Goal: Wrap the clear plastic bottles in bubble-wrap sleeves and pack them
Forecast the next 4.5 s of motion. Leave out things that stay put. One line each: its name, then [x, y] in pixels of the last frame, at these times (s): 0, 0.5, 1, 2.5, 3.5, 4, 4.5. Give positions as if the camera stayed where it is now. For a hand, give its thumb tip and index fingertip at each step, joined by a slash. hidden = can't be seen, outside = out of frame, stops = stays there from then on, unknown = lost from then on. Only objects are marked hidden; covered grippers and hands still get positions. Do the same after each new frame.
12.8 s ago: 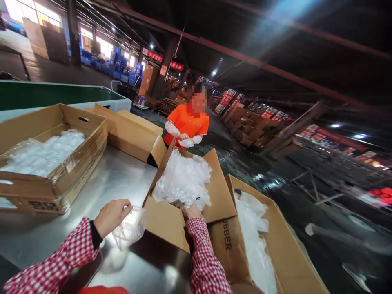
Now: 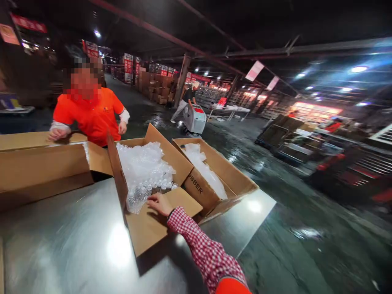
bubble-wrap sleeve: [138, 198] [166, 214] [190, 240] [167, 251] [184, 273] [177, 270] [168, 272]
clear plastic bottle: hidden hidden hidden hidden [176, 257] [176, 268] [168, 272]
right hand: [146, 209]/[147, 206] [168, 202]/[166, 205] [190, 203]/[187, 205] unknown

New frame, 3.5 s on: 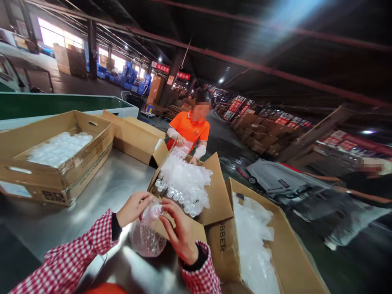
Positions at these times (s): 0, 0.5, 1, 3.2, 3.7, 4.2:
bubble-wrap sleeve: [147, 233] [145, 234] [141, 217] hidden hidden hidden
clear plastic bottle: [151, 215] [146, 232] [141, 217] hidden hidden hidden
left hand: [155, 196]/[152, 206] [159, 206]/[153, 217] [144, 191]/[141, 195] unknown
right hand: [163, 219]/[160, 211] [149, 232]/[142, 221] [132, 233]/[140, 207] [170, 192]/[169, 195] [206, 189]/[203, 189] [201, 192]/[196, 198]

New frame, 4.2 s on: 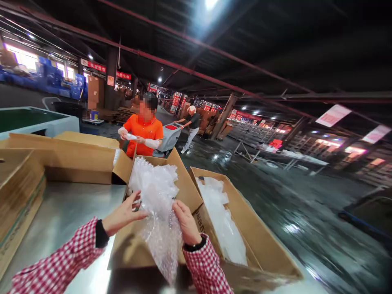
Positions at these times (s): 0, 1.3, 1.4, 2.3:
bubble-wrap sleeve: [163, 237] [123, 238] [119, 237] [101, 265]
clear plastic bottle: hidden [173, 206] [173, 205] [117, 256]
left hand: [150, 211]/[147, 194] [122, 217]/[121, 216] [120, 216]/[120, 211] [124, 214]/[113, 229]
right hand: [174, 203]/[171, 210] [171, 210]/[174, 210] [172, 211]/[175, 210] [129, 267]/[126, 260]

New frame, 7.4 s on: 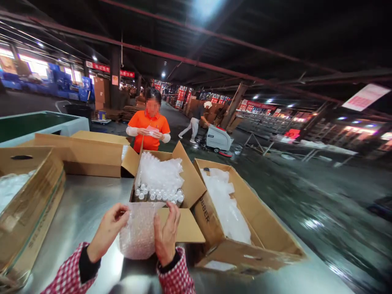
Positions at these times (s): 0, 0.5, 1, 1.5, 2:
bubble-wrap sleeve: [140, 230] [130, 247] [129, 235] [125, 246] [121, 252]
clear plastic bottle: hidden hidden [178, 196] [165, 196] [125, 237]
left hand: [131, 212]/[129, 215] [124, 220]/[122, 211] [123, 222]/[120, 223] [120, 224]/[120, 230] [120, 219]/[121, 225]
right hand: [161, 213]/[168, 202] [135, 225]/[132, 222] [172, 204]/[173, 203] [169, 196]/[171, 197] [128, 244]/[126, 234]

